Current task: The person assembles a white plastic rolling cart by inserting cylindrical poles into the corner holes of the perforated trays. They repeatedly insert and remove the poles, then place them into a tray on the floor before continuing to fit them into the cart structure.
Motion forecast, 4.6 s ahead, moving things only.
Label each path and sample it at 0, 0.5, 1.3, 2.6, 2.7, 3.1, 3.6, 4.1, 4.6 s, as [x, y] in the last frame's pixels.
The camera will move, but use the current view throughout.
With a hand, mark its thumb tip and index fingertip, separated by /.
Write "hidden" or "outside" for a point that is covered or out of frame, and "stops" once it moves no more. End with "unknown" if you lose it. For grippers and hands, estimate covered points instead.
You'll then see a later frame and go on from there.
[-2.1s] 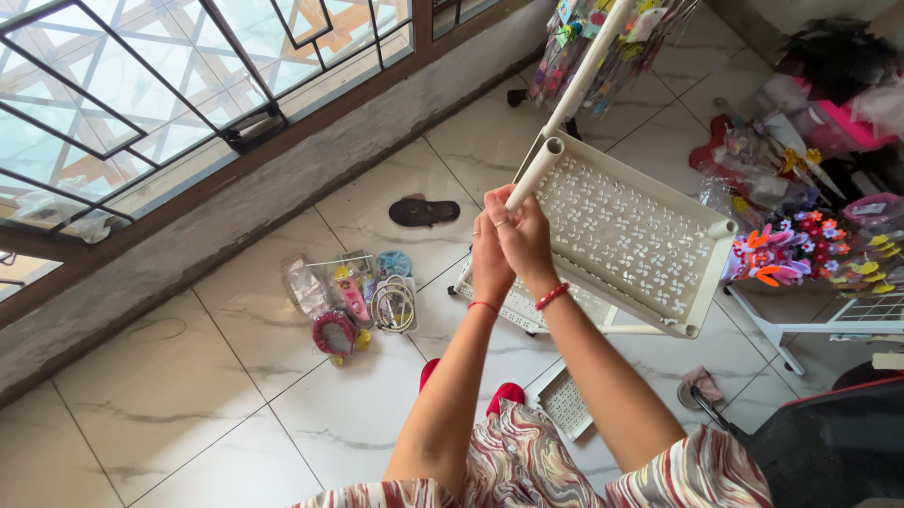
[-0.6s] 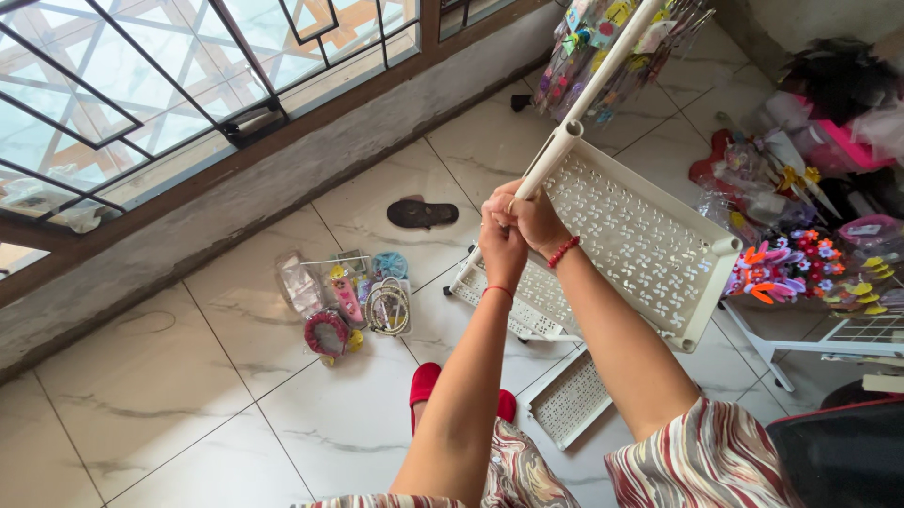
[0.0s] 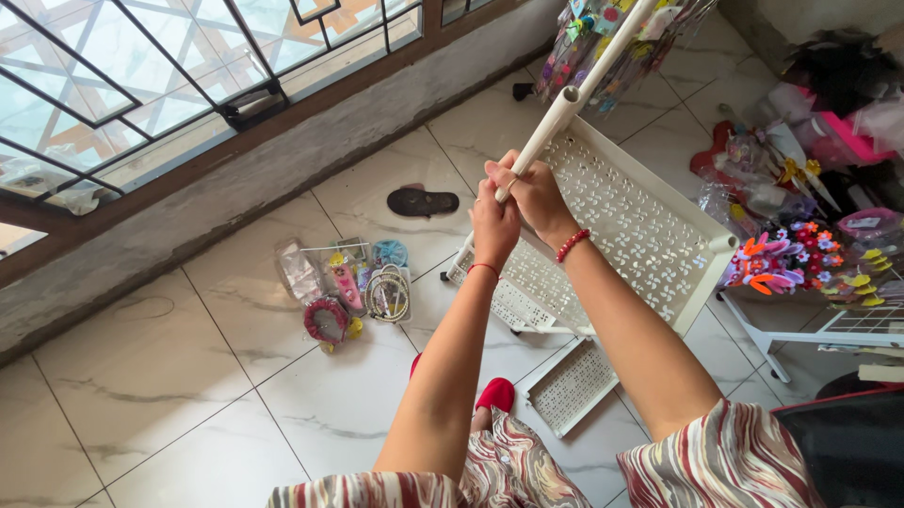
white plastic pole: [528, 152] [529, 145] [523, 150] [511, 150] [513, 150] [517, 157] [516, 160] [510, 159] [507, 152]
left hand: [509, 193]/[502, 186] [514, 194]/[501, 180] [513, 204]/[494, 191] [510, 203]/[489, 182] [510, 206]/[492, 188] [508, 211]/[493, 198] [511, 215]/[497, 197] [504, 210]/[488, 196] [497, 207]/[490, 194]
right hand: [493, 168]/[499, 182] [488, 158]/[493, 178] [483, 150]/[490, 193] [479, 170]/[482, 180] [486, 160]/[485, 181] [488, 155]/[492, 193] [475, 182]/[497, 209] [470, 181]/[493, 208] [484, 155]/[481, 187]

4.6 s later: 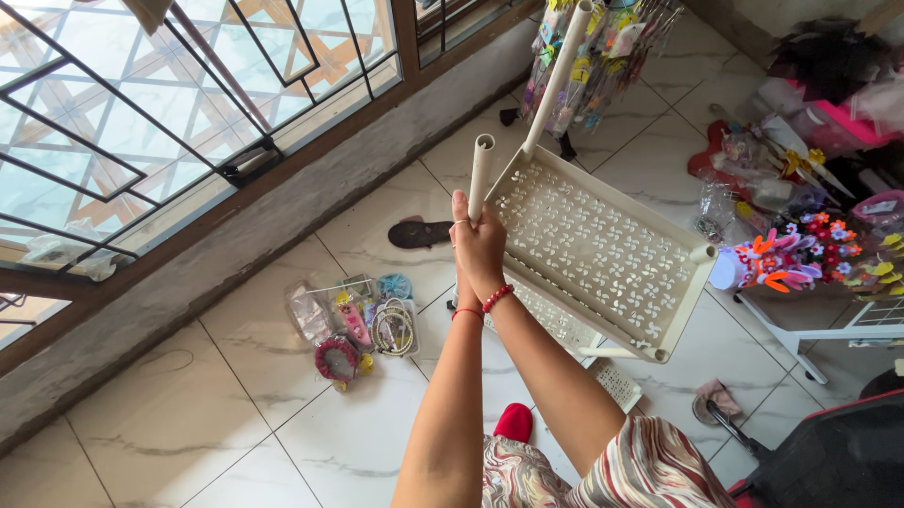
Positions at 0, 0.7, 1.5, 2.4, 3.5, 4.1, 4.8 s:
white plastic pole: [477, 190] [480, 192] [485, 191] [509, 166] [511, 145] [532, 214] [533, 247]
left hand: [482, 239]/[474, 227] [492, 242]/[475, 231] [489, 237]/[475, 228] [485, 241]/[477, 234] [493, 237]/[483, 216] [498, 256]/[496, 226] [501, 256]/[500, 230]
right hand: [456, 196]/[458, 225] [456, 210]/[460, 230] [457, 219]/[474, 235] [471, 212]/[486, 224] [512, 205]/[508, 214] [553, 240]/[565, 240] [560, 268]/[563, 257]

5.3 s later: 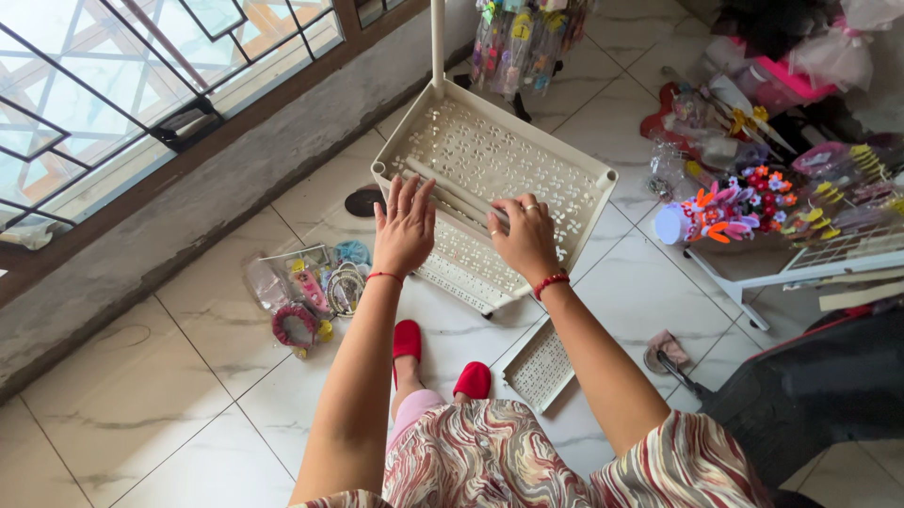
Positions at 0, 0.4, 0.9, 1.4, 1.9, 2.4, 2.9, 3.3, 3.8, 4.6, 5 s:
white plastic pole: [456, 190] [456, 190] [473, 220] stops
white plastic pole: [438, 35] [438, 35] [438, 35] [438, 35] [475, 43] outside outside outside outside outside outside
left hand: [433, 208]/[431, 181] [433, 214]/[431, 184] [450, 185]/[433, 146] [464, 142]/[438, 111] [478, 137]/[476, 129] [474, 134]/[471, 133] [470, 138]/[465, 138] [466, 139]/[464, 137] [476, 133]/[471, 143] [482, 130]/[483, 128] [481, 133]/[482, 135]
right hand: [491, 219]/[495, 207] [493, 224]/[500, 210] [489, 206]/[498, 188] [470, 166]/[479, 148] [459, 125]/[483, 94] [466, 59]/[464, 106] [462, 69]/[469, 109] [456, 81]/[469, 112] [452, 98]/[474, 117] [476, 68]/[478, 107] [478, 78]/[476, 107]

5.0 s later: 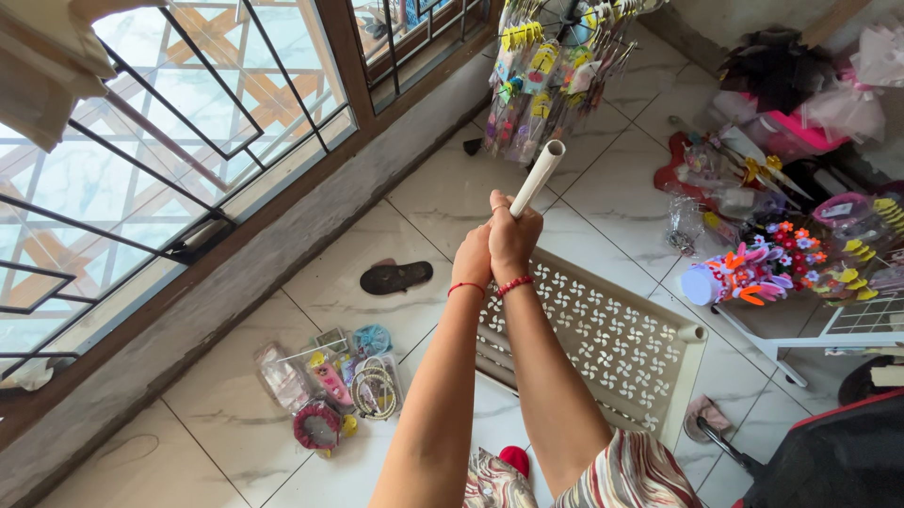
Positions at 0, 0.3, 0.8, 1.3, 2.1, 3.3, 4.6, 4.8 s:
right hand: [498, 194]/[497, 222] [492, 198]/[501, 225] [485, 212]/[504, 230] [490, 215]/[493, 228] [480, 206]/[498, 191] [498, 187]/[504, 230] [478, 197]/[482, 189] [485, 193]/[480, 202]

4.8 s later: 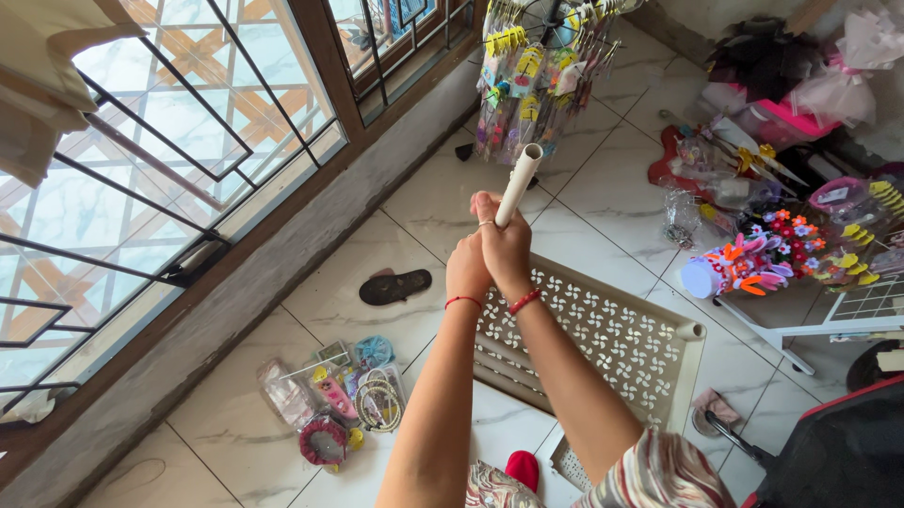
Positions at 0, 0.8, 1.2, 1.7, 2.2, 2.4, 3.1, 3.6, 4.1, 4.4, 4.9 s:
right hand: [479, 196]/[475, 205] [481, 195]/[491, 231] [470, 214]/[498, 235] [468, 202]/[491, 229] [483, 193]/[481, 215] [484, 186]/[486, 229] [480, 197]/[487, 231] [474, 218]/[484, 231] [473, 201]/[490, 229] [478, 193]/[477, 216] [486, 193]/[483, 230]

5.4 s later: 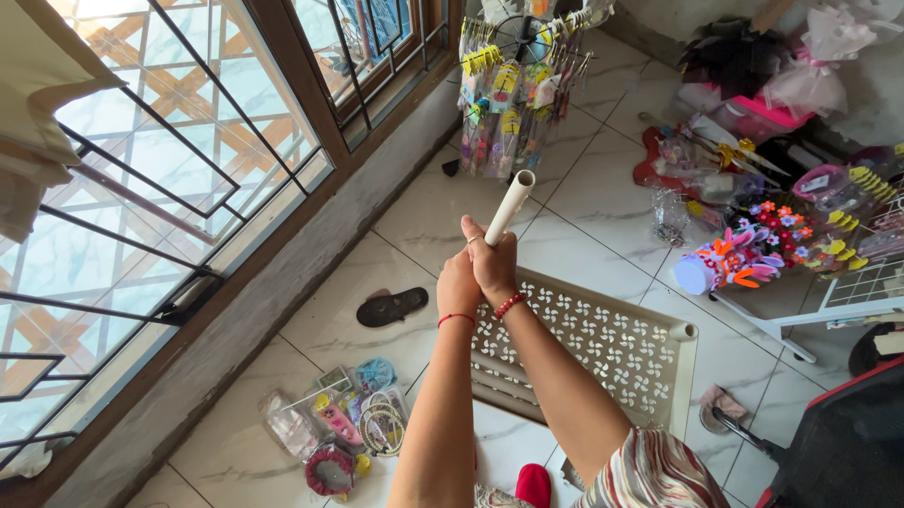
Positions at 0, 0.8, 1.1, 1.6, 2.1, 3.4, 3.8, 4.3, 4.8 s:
white plastic pole: [501, 220] [485, 173] [487, 191] [494, 194] [504, 226] [508, 315] stops
left hand: [478, 256]/[479, 263] [491, 250]/[481, 262] [480, 251]/[473, 258] [474, 244]/[471, 239] [499, 299]/[497, 296] [499, 368]/[492, 362] [500, 370]/[492, 361] [502, 378]/[483, 371] [505, 346]/[502, 351]
right hand: [467, 218]/[475, 254] [459, 220]/[461, 226] [461, 239]/[461, 246] [485, 237]/[503, 263] [514, 273]/[533, 286] [532, 340]/[539, 322] [516, 353]/[529, 323] [512, 361]/[528, 325] [519, 355]/[528, 341]

